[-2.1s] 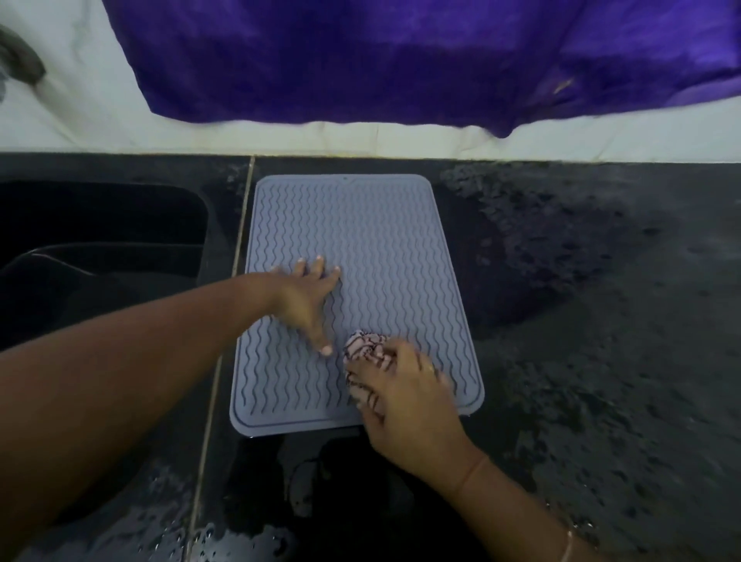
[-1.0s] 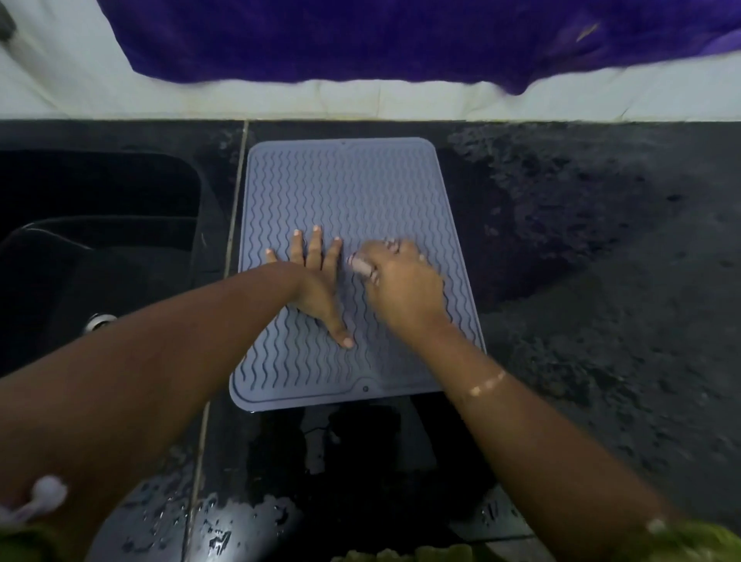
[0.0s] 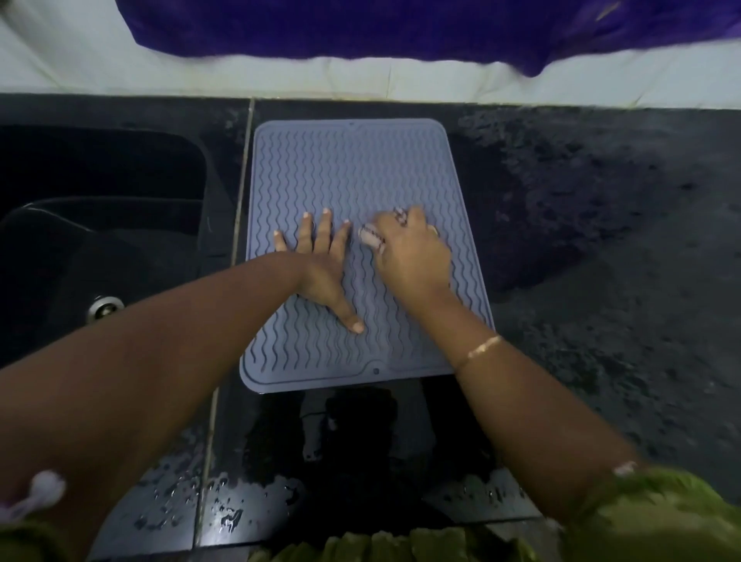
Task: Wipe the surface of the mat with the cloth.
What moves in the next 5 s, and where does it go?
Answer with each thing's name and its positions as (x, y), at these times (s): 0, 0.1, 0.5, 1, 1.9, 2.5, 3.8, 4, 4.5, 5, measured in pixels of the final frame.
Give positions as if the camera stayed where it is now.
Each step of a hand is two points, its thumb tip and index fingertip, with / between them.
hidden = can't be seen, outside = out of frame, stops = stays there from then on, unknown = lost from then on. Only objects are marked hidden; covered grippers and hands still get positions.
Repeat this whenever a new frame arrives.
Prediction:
pink checked cloth: (380, 232) (377, 224) (401, 314) (386, 184) (386, 186) (386, 187) (392, 250) (388, 158) (392, 281) (391, 241)
left hand: (363, 339)/(344, 220) (364, 338)/(343, 220) (363, 339)/(346, 221) (382, 281)/(346, 180) (381, 287)/(348, 181) (382, 285)/(350, 182) (384, 278)/(349, 180) (386, 275)/(350, 180) stops
right hand: (379, 240)/(381, 223) (379, 232)/(376, 211) (389, 325)/(392, 293) (396, 140)/(428, 109) (417, 130)/(414, 109) (403, 190)/(395, 176) (397, 264)/(393, 244) (403, 163)/(400, 151) (403, 309)/(405, 286) (401, 249)/(396, 228)

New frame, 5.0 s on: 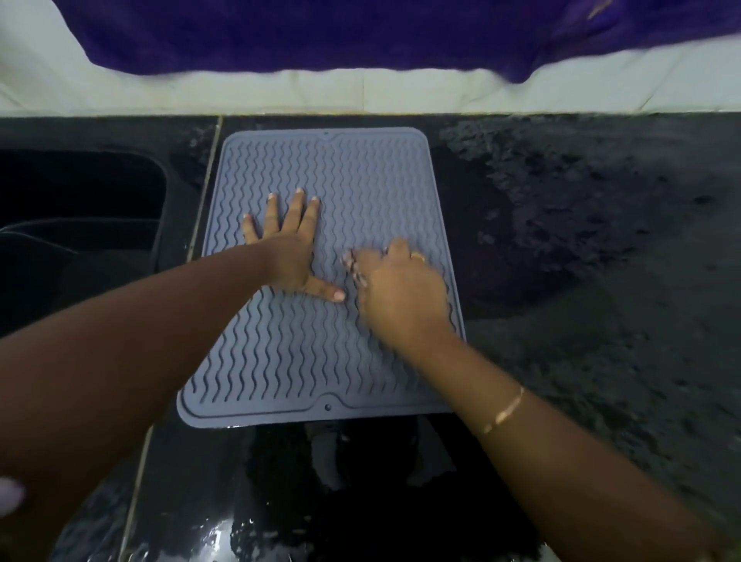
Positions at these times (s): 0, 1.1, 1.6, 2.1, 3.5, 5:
pink checked cloth: (357, 267) (378, 260) (364, 214) (326, 188) (362, 206) (383, 336)
left hand: (348, 301)/(316, 198) (356, 329)/(323, 221) (363, 338)/(326, 220) (361, 334)/(325, 214) (364, 333)/(326, 216) (369, 328)/(325, 215)
right hand: (366, 276)/(363, 252) (366, 255)/(388, 220) (368, 213)/(368, 185) (318, 155)/(331, 137) (360, 211)/(368, 192) (378, 370)/(373, 331)

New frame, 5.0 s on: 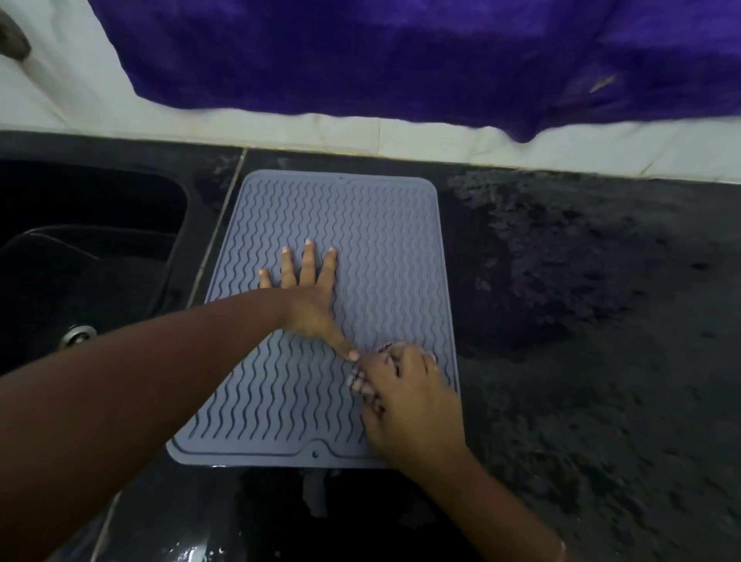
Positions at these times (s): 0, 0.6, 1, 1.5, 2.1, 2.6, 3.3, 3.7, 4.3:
pink checked cloth: (373, 373) (368, 367) (411, 264) (375, 197) (387, 207) (392, 177) (378, 204) (381, 323) (374, 339)
right hand: (365, 406)/(364, 367) (366, 389)/(369, 353) (412, 239)/(428, 228) (386, 151)/(401, 143) (390, 225)/(401, 194) (405, 187)/(418, 172) (388, 202)/(394, 188) (376, 349)/(388, 327) (376, 362)/(386, 339)

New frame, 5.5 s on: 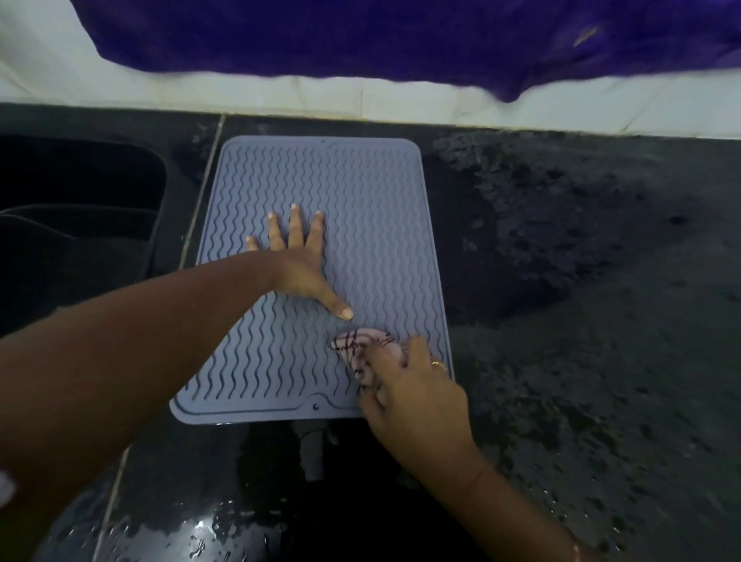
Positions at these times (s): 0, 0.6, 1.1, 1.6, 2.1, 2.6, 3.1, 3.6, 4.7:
pink checked cloth: (367, 353) (377, 175) (388, 191) (393, 194) (410, 286) (396, 259) (393, 275) (403, 290) (419, 357)
left hand: (357, 322)/(321, 213) (351, 323)/(321, 212) (349, 324)/(319, 208) (350, 324)/(319, 205) (354, 324)/(320, 209) (356, 322)/(322, 212) (360, 316)/(320, 209) (360, 318)/(320, 211) (356, 300)/(344, 249)
right hand: (364, 397)/(367, 361) (372, 140)/(403, 119) (388, 156)/(417, 137) (396, 154)/(410, 144) (396, 291)/(411, 260) (390, 253)/(410, 238) (393, 221)/(405, 214) (400, 231)/(408, 231) (403, 304)/(397, 280)

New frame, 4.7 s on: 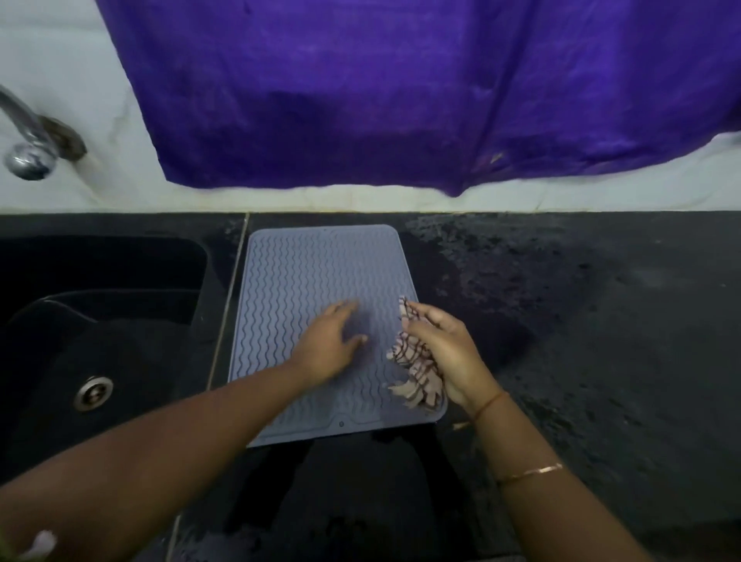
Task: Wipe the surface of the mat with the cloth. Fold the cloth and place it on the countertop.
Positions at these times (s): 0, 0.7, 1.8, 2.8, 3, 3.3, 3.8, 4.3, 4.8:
pink checked cloth: (417, 362) (317, 353) (272, 262) (301, 315) (296, 317) (281, 308) (237, 298) (383, 314) (482, 332)
left hand: (365, 334)/(352, 298) (301, 303)/(305, 310) (257, 264)/(232, 204) (279, 296)/(265, 294) (276, 293)/(283, 282) (261, 296)/(300, 285) (266, 262)/(273, 243) (367, 298)/(369, 257) (423, 303)/(420, 292)
right hand: (402, 325)/(395, 309) (339, 307)/(346, 286) (328, 198)/(334, 180) (340, 325)/(360, 317) (360, 303)/(373, 297) (343, 279)/(363, 278) (263, 345)/(258, 290) (405, 285)/(371, 304) (474, 314)/(494, 302)

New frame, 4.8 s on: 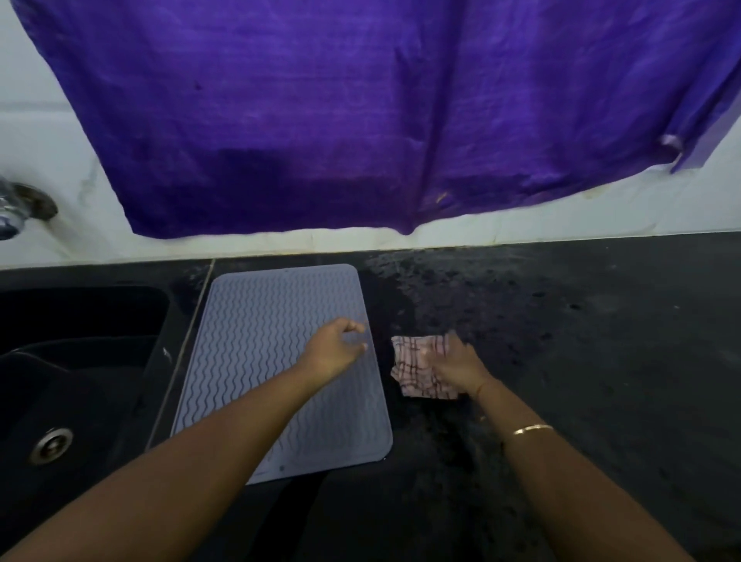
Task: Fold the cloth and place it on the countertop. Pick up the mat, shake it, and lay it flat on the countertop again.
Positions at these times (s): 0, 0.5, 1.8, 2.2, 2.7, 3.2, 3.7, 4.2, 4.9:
grey ribbed silicone mat: (285, 359) (285, 359) (282, 323) (265, 207) (257, 210) (265, 204) (270, 188) (258, 145) (277, 235)
left hand: (365, 340)/(364, 330) (287, 399)/(282, 387) (243, 377)/(239, 365) (129, 147)/(153, 142) (111, 66)/(120, 20) (139, 104)/(158, 83) (89, 39)/outside outside (122, 98)/(152, 90)
right hand: (420, 349)/(444, 336) (399, 362)/(416, 332) (336, 368)/(328, 357) (318, 141)/(303, 132) (323, 92)/(309, 76) (334, 120)/(315, 109) (318, 38)/outside outside (337, 105)/(316, 120)

